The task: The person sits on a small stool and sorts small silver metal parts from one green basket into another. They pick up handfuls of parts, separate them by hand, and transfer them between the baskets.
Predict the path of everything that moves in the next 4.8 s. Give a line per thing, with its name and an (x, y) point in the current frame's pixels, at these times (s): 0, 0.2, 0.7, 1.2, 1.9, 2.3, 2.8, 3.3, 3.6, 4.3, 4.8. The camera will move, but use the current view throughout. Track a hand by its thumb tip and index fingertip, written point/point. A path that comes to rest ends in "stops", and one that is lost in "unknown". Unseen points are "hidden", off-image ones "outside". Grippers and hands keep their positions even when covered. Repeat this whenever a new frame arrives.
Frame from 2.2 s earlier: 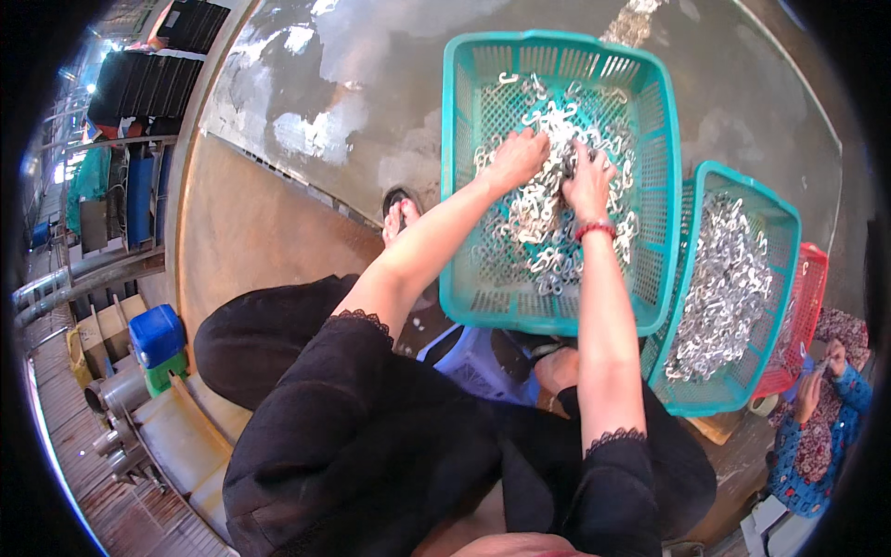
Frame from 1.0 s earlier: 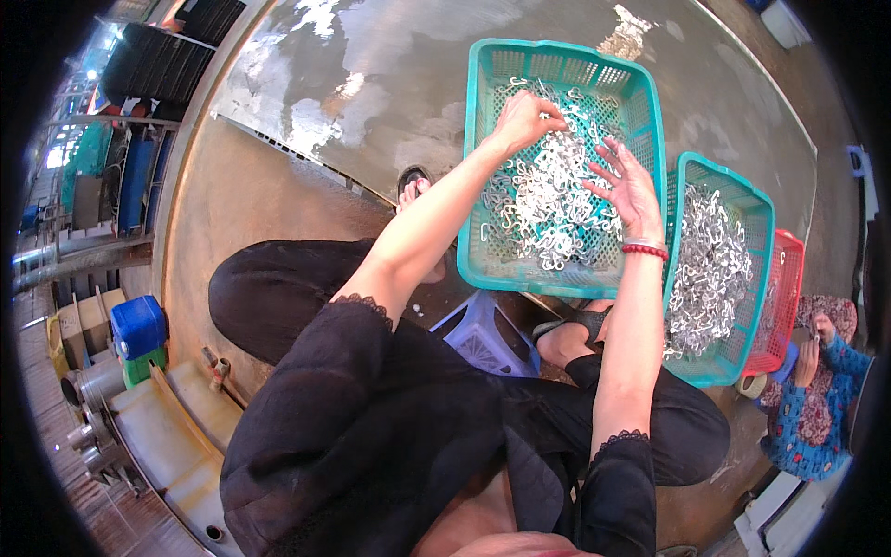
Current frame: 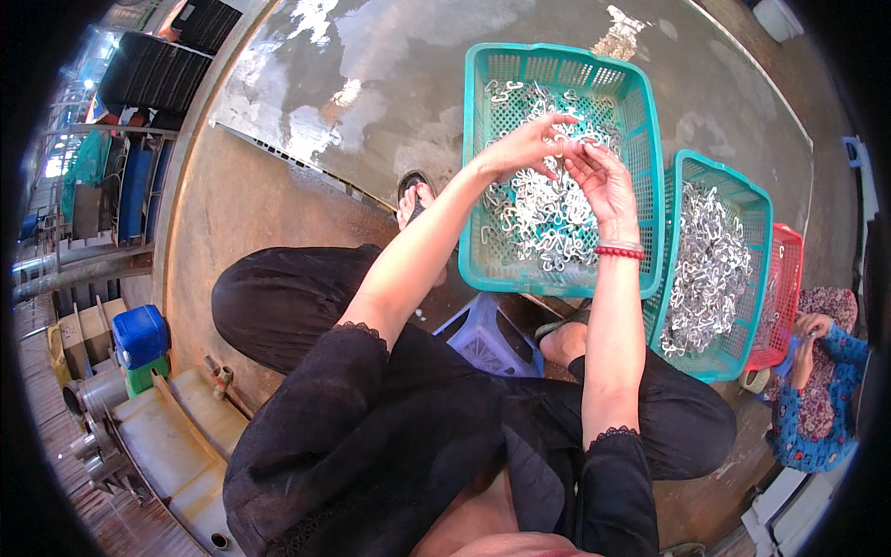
small silver metal hook: (572, 145) (567, 147) (573, 144) (564, 144) (590, 121) hidden hidden hidden hidden hidden hidden
small silver metal hook: hidden hidden hidden hidden hidden (578, 162) (575, 163) (584, 184) (591, 150) hidden hidden
left hand: (571, 140)/(573, 126) (561, 155)/(561, 139) (555, 141)/(555, 141) (557, 135)/(559, 138) (572, 124)/(571, 92) (575, 157)/(577, 129) (565, 166)/(573, 139) (578, 186)/(573, 178) (582, 155)/(578, 149) (548, 251)/(554, 245) (551, 177)/(561, 161)
right hand: (592, 150)/(588, 143) (597, 151)/(593, 138) (593, 144)/(589, 142) (575, 147)/(575, 146) (618, 116)/(605, 114) (583, 176)/(578, 172) (589, 167)/(584, 160) (596, 173)/(596, 168) (604, 151)/(606, 147) (577, 259)/(587, 239) (602, 183)/(592, 181)

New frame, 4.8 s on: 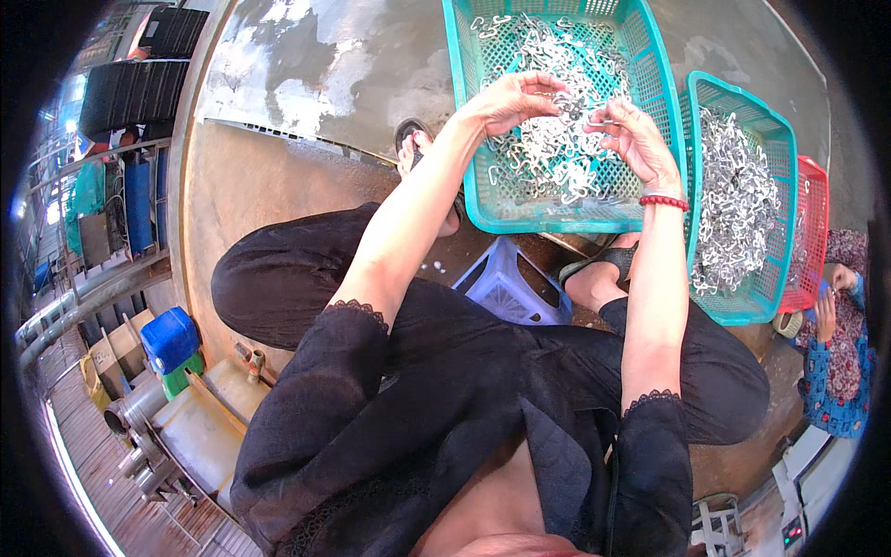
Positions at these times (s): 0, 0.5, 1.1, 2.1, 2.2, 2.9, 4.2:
small silver metal hook: hidden hidden (584, 104) (586, 77) (585, 78) (634, 101) (611, 74)
left hand: (556, 106)/(565, 89) (563, 105)/(570, 56) (553, 128)/(564, 106) (563, 82)/(566, 87) (556, 77)/(559, 83) (605, 98)/(598, 105) (595, 74)/(596, 73)
right hand: (613, 109)/(601, 107) (596, 111)/(581, 100) (592, 100)/(591, 87) (614, 88)/(610, 77) (615, 89)/(610, 79) (660, 106)/(657, 95) (626, 86)/(627, 78)

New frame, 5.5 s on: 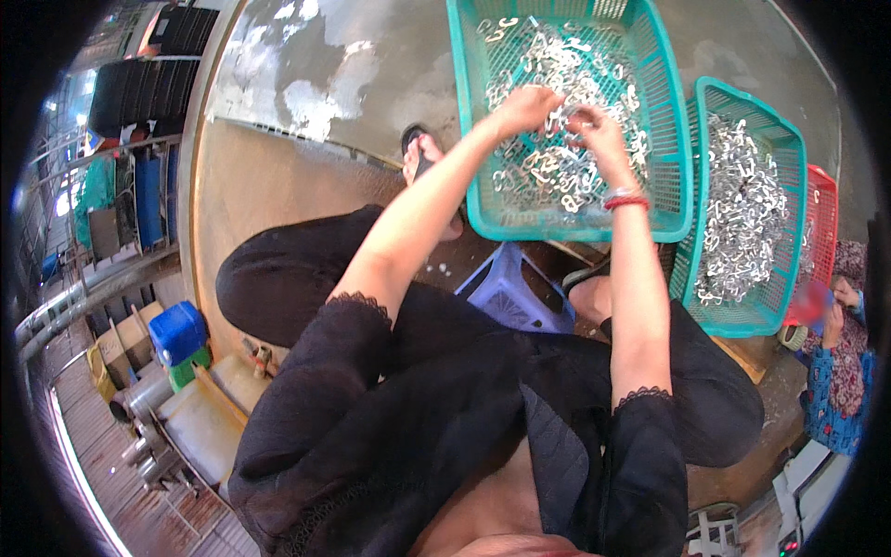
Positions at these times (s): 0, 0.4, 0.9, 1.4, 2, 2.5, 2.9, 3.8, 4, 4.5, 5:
small silver metal hook: hidden (582, 85) (651, 84) (638, 99) hidden hidden hidden hidden hidden hidden hidden
small silver metal hook: hidden hidden hidden hidden hidden (609, 90) outside hidden hidden hidden hidden
tangled bunch of silver hooks: hidden hidden hidden hidden hidden hidden hidden (753, 203) (753, 203) (747, 222) (823, 208)
left hand: (566, 101)/(558, 110) (578, 75)/(580, 65) (556, 135)/(562, 109) (570, 82)/(574, 92) (577, 153)/(570, 143) (600, 89)/(598, 81) outside (617, 27)/(584, 4) (587, 44)/(576, 21) (593, 109)/(599, 102) (616, 77)/(618, 49)
right hand: (572, 127)/(575, 106) (598, 87)/(589, 78) (651, 95)/(650, 85) (652, 106)/(647, 94) (597, 105)/(603, 99) (609, 69)/(608, 71) (676, 44)/(663, 3) (716, 229)/(756, 200) (720, 226)/(751, 192) (745, 242)/(761, 239) (833, 209)/(831, 191)

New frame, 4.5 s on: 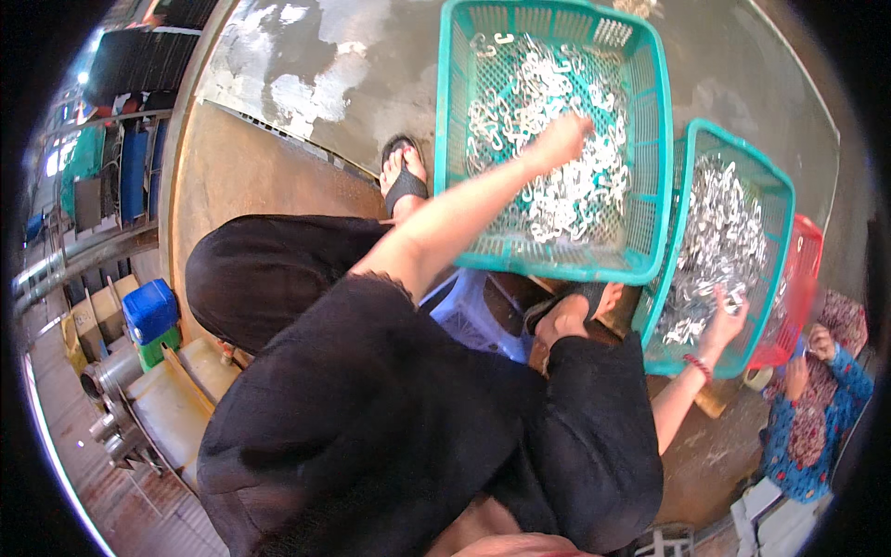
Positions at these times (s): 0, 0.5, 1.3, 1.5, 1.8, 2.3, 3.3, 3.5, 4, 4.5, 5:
tangled bunch of silver hooks: (721, 283) (801, 296) (602, 45) (605, 33) (633, 30) (520, 40) hidden hidden hidden hidden hidden
small cluster of silver hooks: hidden hidden hidden hidden hidden hidden (626, 118) (626, 84) (623, 88) hidden hidden
left hand: (586, 140)/(594, 134) (614, 116)/(623, 86) (590, 17)/(603, 23) (618, 25)/(624, 27) outside/(631, 2) (560, 26)/(572, 53) (610, 119)/(607, 94) (635, 77)/(624, 61) (622, 58)/(623, 55) (598, 73)/(606, 75) (584, 114)/(597, 106)
right hand: (719, 295)/(736, 293) (816, 285)/(818, 265) (670, 59)/(657, 59) (661, 45)/(638, 41) (678, 60)/(656, 49) (628, 134)/(602, 134) (593, 168)/(630, 133) (626, 101)/(630, 87) (632, 86)/(636, 62) (594, 106)/(610, 80) (652, 127)/(651, 113)

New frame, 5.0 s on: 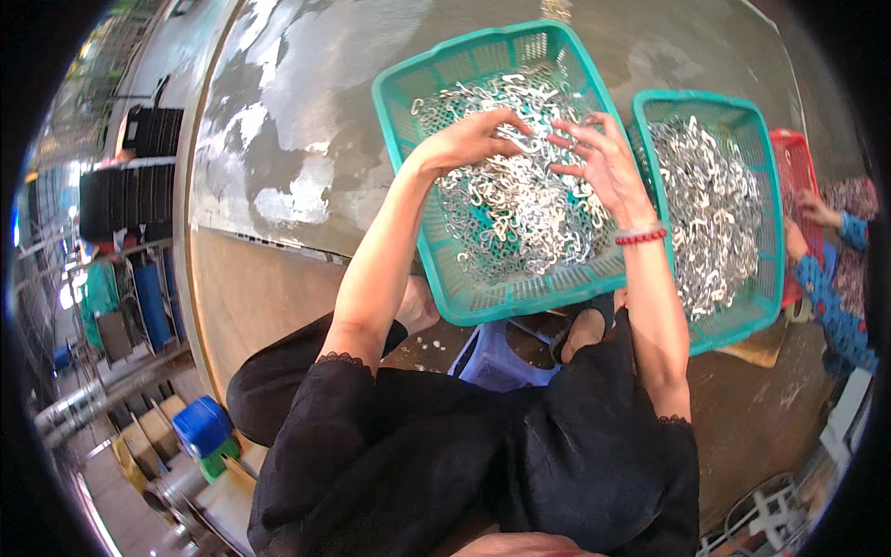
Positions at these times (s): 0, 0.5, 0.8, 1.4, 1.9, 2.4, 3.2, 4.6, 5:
small silver metal hook: hidden (524, 144) (532, 132) (573, 135) (588, 167) hidden hidden (594, 163) (583, 181)
left hand: (512, 148)/(521, 132) (510, 139)/(510, 130) (528, 140)/(510, 121) (561, 152)/(546, 142) (568, 175)/(562, 168) (595, 159)/(581, 146) (584, 151)/(566, 147) (575, 178)/(572, 162) (567, 197)/(566, 193)
right hand: (576, 128)/(571, 113) (544, 138)/(537, 120) (562, 139)/(550, 128) (598, 138)/(588, 122) (609, 159)/(609, 140) (626, 114)/(625, 96) (601, 109)/(602, 93) (617, 143)/(619, 131) (601, 163)/(598, 162)

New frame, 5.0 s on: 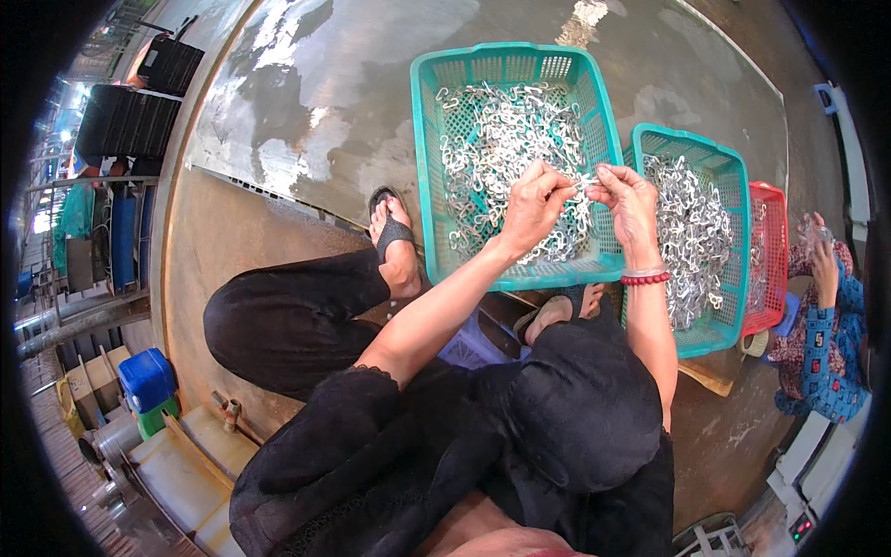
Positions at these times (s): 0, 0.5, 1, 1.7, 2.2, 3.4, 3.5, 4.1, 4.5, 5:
small silver metal hook: (586, 182) (584, 178) (586, 188) (589, 202) (563, 199) (567, 143) (574, 142) hidden hidden hidden
few linked silver hooks: hidden hidden hidden hidden hidden hidden hidden (555, 170) (562, 97) (582, 161)
left hand: (571, 192)/(571, 188) (573, 191)/(570, 190) (588, 197)/(585, 192) (578, 211)/(576, 207) (553, 206)/(551, 202) (546, 136)/(550, 117) (543, 132)/(546, 111) (541, 168)/(550, 158) (567, 91)/(568, 68) (514, 127)/(517, 108)
right hand: (605, 171)/(601, 171) (608, 167)/(607, 166) (601, 177)/(599, 177) (599, 189)/(599, 183) (573, 194)/(573, 190) (584, 150)/(581, 146) (587, 149)/(585, 145) (567, 195)/(581, 175) (586, 100)/(571, 89) (591, 144)/(579, 130)

